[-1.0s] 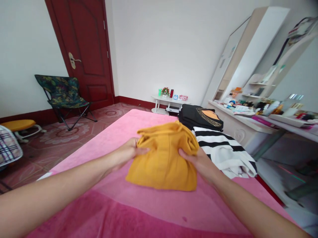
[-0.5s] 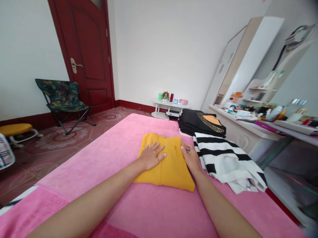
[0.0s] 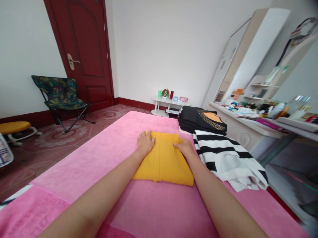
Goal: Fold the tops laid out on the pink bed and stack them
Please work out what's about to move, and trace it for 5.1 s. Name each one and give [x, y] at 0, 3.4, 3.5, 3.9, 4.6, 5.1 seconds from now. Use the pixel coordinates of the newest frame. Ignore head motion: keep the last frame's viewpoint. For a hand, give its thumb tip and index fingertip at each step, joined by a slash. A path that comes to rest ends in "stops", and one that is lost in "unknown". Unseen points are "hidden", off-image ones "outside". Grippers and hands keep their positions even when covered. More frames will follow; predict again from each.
mustard yellow top: [163, 159] [210, 128] [221, 129] [231, 153] [223, 157] [234, 160]
left hand: [154, 138]/[149, 131] [151, 140]/[155, 139] stops
right hand: [175, 144]/[179, 144] [215, 128]/[218, 123] [227, 128]/[231, 122] [231, 153]/[234, 151] [229, 136]/[237, 127] [195, 139]/[193, 134]

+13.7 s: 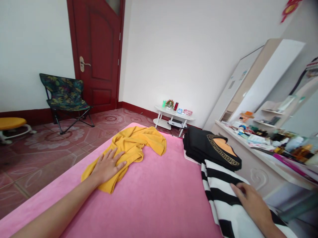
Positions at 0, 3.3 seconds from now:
black and white striped top: [234, 202] outside
left hand: [125, 161]/[123, 152] [132, 202]/[140, 188]
right hand: [234, 188]/[238, 191] outside

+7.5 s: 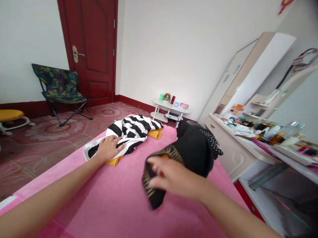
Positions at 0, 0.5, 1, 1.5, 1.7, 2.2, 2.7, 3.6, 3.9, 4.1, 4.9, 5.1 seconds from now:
black top with gold trim and orange panel: [185, 157] [182, 186] [186, 187] [163, 162] [163, 163] [159, 167] [155, 169] [142, 178] [146, 174] [146, 186] [148, 174] [147, 183]
left hand: [125, 144]/[122, 138] [154, 233]/[170, 203] [166, 210]/[170, 208] [118, 143]/[114, 142] [122, 149]/[121, 149] [124, 195]/[140, 176] [113, 164]/[119, 163] [109, 148]/[112, 145] [95, 143]/[98, 143] [102, 157]/[108, 143] [123, 232]/outside [124, 193]/[132, 168]
right hand: [157, 173]/[157, 167] [192, 160]/[191, 155] [191, 166]/[193, 169] [249, 158]/[254, 166] [254, 159]/[260, 166] [187, 189]/[183, 160] [187, 154]/[184, 149] [208, 170]/[200, 166] unknown

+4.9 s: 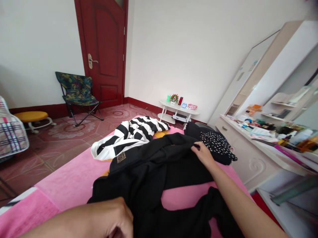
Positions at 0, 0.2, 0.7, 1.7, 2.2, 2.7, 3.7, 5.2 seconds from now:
black top with gold trim and orange panel: [152, 177] [151, 185] [151, 194] [162, 188] [141, 165] [140, 137] [142, 134] [142, 134]
black polka dot top: [212, 142] [212, 142] [212, 142] [212, 142] [212, 142] [212, 142] [170, 194] [162, 189]
left hand: [125, 236]/outside [128, 194]/[137, 169] [126, 199]/[132, 167] [127, 199]/[142, 169] unknown
right hand: [192, 148]/[193, 145] [191, 168]/[193, 159] [216, 184]/[209, 180] [200, 183]/[191, 160] [185, 143]/[184, 133] [197, 141]/[201, 133] [181, 162]/[179, 161] [234, 159]/[236, 137]

